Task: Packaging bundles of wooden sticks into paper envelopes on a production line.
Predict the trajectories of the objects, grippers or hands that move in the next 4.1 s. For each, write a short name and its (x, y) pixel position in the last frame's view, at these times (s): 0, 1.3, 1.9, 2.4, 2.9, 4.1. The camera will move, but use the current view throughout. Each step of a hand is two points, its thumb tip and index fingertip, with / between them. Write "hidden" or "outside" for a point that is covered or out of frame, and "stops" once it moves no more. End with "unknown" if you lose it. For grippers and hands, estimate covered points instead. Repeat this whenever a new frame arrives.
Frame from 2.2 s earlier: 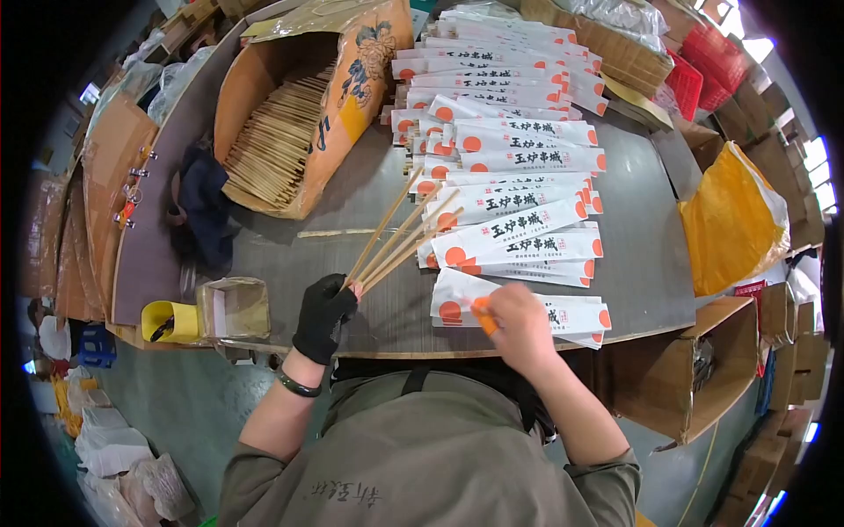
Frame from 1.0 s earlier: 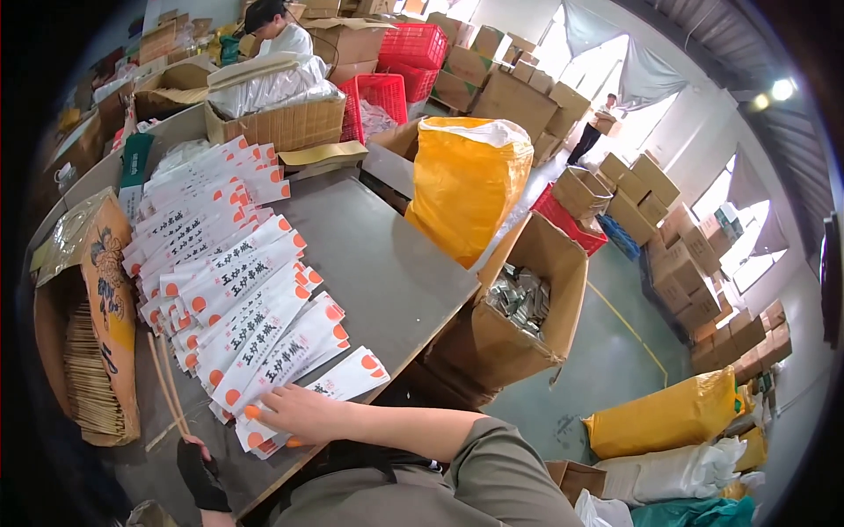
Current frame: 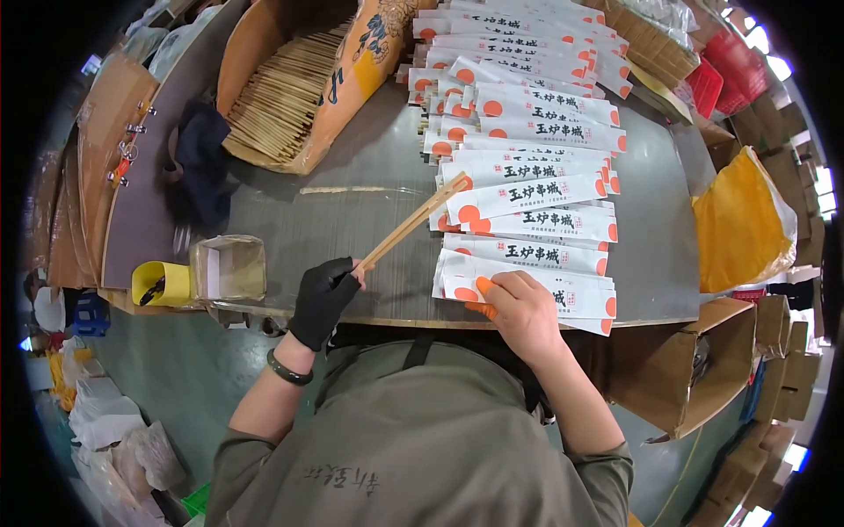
large bundle of wooden chopsticks: hidden hidden (290, 112) (283, 106) (346, 97) (425, 231)
pile of filled paper sleeves: (521, 119) (521, 119) (523, 97) (522, 84) stops
white printed paper sleeve: (530, 295) (490, 252) hidden hidden hidden hidden
left hand: (357, 272)/(358, 285) (381, 240)/(389, 209) (306, 89)/(277, 109) (297, 71)/(288, 81) (385, 147)/(340, 98) (426, 278)/(418, 241)
right hand: (486, 298)/(484, 289) (431, 267)/(418, 255) (545, 201)/(536, 177) (521, 205)/(528, 171) (377, 150)/(410, 82) (370, 248)/(391, 195)

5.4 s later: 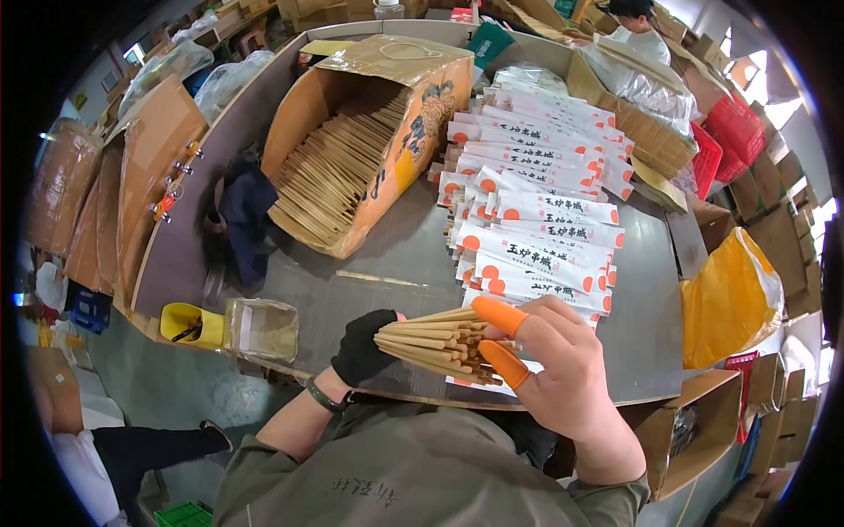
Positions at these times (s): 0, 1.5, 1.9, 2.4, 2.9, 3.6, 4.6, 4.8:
large bundle of wooden chopsticks: (433, 343) (437, 349) (438, 361) (405, 272) (391, 263) (399, 275) (453, 332) (454, 332)
left hand: (405, 344)/(401, 321) (392, 313)/(394, 297) (382, 318)/(388, 300) (430, 343)/(435, 323) (422, 356)/(432, 318) (419, 368)/(435, 346) (418, 415)/(433, 408) (422, 419)/(442, 404)
right hand: (497, 348)/(493, 316) (583, 454)/(597, 444) (620, 422)/(624, 417) (568, 398)/(574, 389) (484, 394)/(486, 372) (485, 393)/(487, 370) (487, 263)/(482, 245) (493, 271)/(486, 252)

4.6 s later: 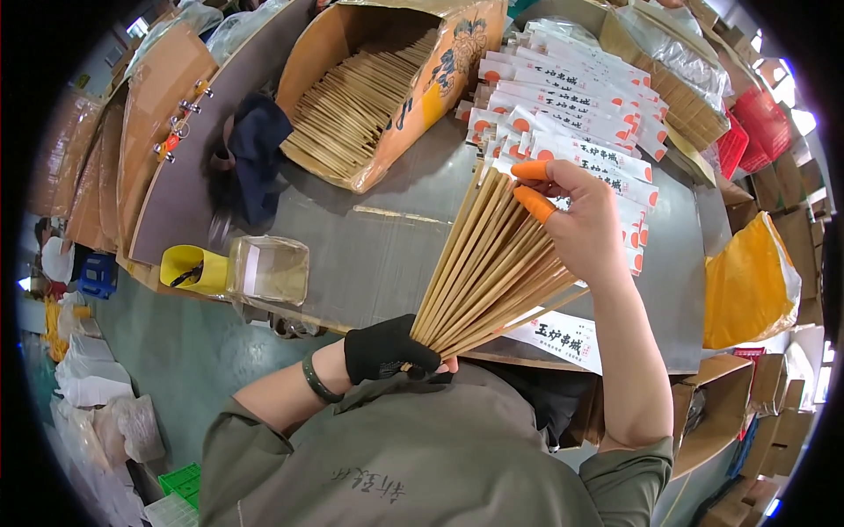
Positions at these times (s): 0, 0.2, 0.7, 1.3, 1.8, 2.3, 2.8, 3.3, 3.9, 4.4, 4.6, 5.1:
large bundle of wooden chopsticks: (481, 274) (483, 274) (487, 282) (480, 253) (473, 240) (430, 227) (413, 224) (399, 242) (406, 267) (455, 175) (436, 182) (389, 201)
single wooden chopstick: hidden hidden (491, 278) (672, 432) hidden hidden hidden hidden hidden hidden hidden hidden
white printed paper sleeve: (554, 336) (554, 336) (554, 336) (554, 336) (554, 336) (554, 336) (553, 325) (585, 313) (586, 317) (562, 281) (571, 274) (571, 274)
left hand: (439, 366)/(455, 360) (443, 371)/(464, 355) (443, 370)/(461, 359) (455, 348)/(467, 328) (459, 331)/(462, 315) (428, 318)/(426, 300) (411, 297)/(399, 273) (384, 296)/(371, 270) (385, 311)/(377, 274) (472, 275)/(471, 259) (441, 268)/(439, 253) (393, 266)/(383, 254)
right hand: (527, 195)/(521, 176) (532, 204)/(525, 184) (548, 207)/(538, 189) (741, 449)/(753, 431) (596, 362)/(607, 353) (512, 343)/(510, 320) (511, 332)/(519, 325) (538, 302)/(551, 311) (546, 307)/(556, 311) (503, 305)/(503, 286) (508, 343)/(506, 323) (515, 318)/(526, 319)

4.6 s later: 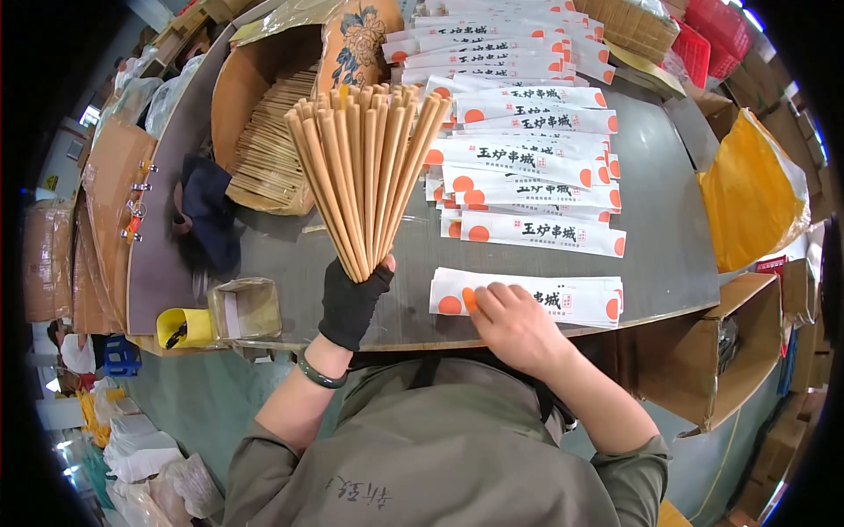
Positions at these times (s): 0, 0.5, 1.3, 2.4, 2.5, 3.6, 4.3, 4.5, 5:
large bundle of wooden chopsticks: (363, 182) (328, 215) (366, 171) (397, 222) (388, 199) (355, 221) (367, 228) (359, 185) (351, 179)
white printed paper sleeve: (527, 299) (533, 299) (519, 249) (535, 242) (535, 242) hidden hidden hidden hidden
white printed paper sleeve: hidden hidden hidden (529, 282) (511, 288) (527, 242) (527, 242) (527, 242) hidden
white printed paper sleeve: hidden hidden hidden hidden hidden (571, 270) (565, 278) (544, 265) (537, 229)
left hand: (392, 265)/(389, 251) (348, 276)/(338, 267) (424, 264)/(419, 260) (370, 289)/(363, 268) (393, 290)/(389, 270) (354, 294)/(343, 273) (342, 291)/(332, 267) (375, 268)/(369, 256) (385, 260)/(382, 253)
right hand: (486, 324)/(477, 304) (485, 296)/(496, 294) (458, 274)/(447, 257) (483, 296)/(487, 285) (468, 301)/(467, 289) (520, 267)/(537, 270) (518, 283)/(527, 276) (482, 287)/(481, 274) (484, 322)/(476, 303)

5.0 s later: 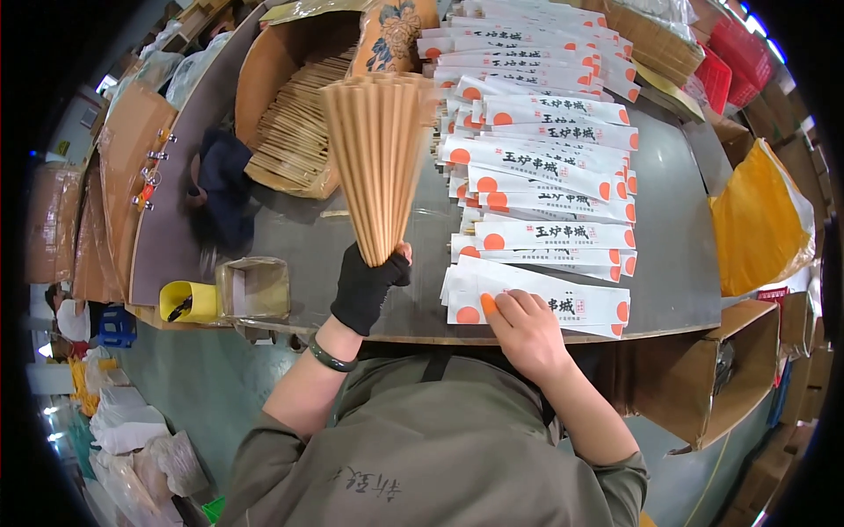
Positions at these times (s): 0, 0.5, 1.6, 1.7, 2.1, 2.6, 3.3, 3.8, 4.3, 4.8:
large bundle of wooden chopsticks: (377, 169) (367, 195) (375, 187) (367, 194) (371, 213) (397, 182) (366, 189) (368, 207) (397, 219) (381, 179)
white printed paper sleeve: (538, 306) (567, 276) (553, 217) (553, 217) (553, 217) (553, 217) hidden hidden hidden hidden
white printed paper sleeve: hidden hidden (539, 310) (540, 310) (571, 282) (548, 282) (558, 218) stops
white printed paper sleeve: hidden hidden hidden hidden hidden hidden (544, 305) (567, 284) (547, 286) (542, 249)
left hand: (404, 252)/(400, 245) (370, 264)/(357, 251) (391, 257)/(381, 247) (384, 261)/(374, 250) (363, 279)/(351, 259) (398, 273)/(395, 257) (378, 257)/(368, 247) (352, 275)/(343, 257) (367, 276)/(360, 253) (394, 250)/(381, 241)
right hand: (494, 322)/(489, 303) (520, 275)/(538, 279) (499, 323)/(489, 303) (498, 318)/(493, 303) (529, 275)/(546, 278) (489, 296)/(490, 285) (499, 301)/(505, 294) (524, 283)/(540, 281) (506, 290)/(515, 280) (497, 320)/(491, 292)

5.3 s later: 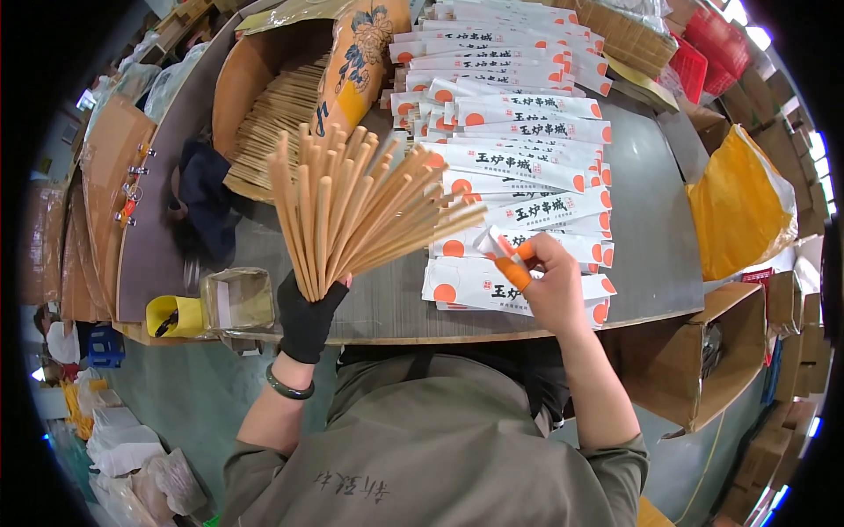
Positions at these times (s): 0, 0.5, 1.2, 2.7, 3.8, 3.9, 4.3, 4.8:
large bundle of wooden chopsticks: (343, 217) (367, 192) (363, 191) (346, 197) (344, 180) (341, 184) (341, 210) (367, 163)
white printed paper sleeve: (546, 266) (531, 270) (545, 229) hidden hidden hidden hidden hidden
white printed paper sleeve: hidden hidden (522, 295) (531, 226) hidden hidden hidden hidden
white printed paper sleeve: hidden hidden hidden (526, 297) (514, 237) stops
white printed paper sleeve: hidden hidden hidden hidden (518, 295) (521, 297) (551, 266) (501, 270)
left hand: (347, 280)/(330, 259) (355, 279)/(353, 265) (365, 264)/(355, 252) (356, 266)/(348, 254) (365, 249)/(361, 247) (357, 251)/(355, 249) (342, 277)/(338, 269) (402, 251)/(406, 249)
right hand: (500, 266)/(516, 266) (481, 282)/(483, 275) (476, 307)/(478, 295) (481, 296)/(487, 288) (476, 316)/(472, 299) (476, 312)/(475, 301) (505, 264)/(521, 267) (456, 278)/(451, 259)

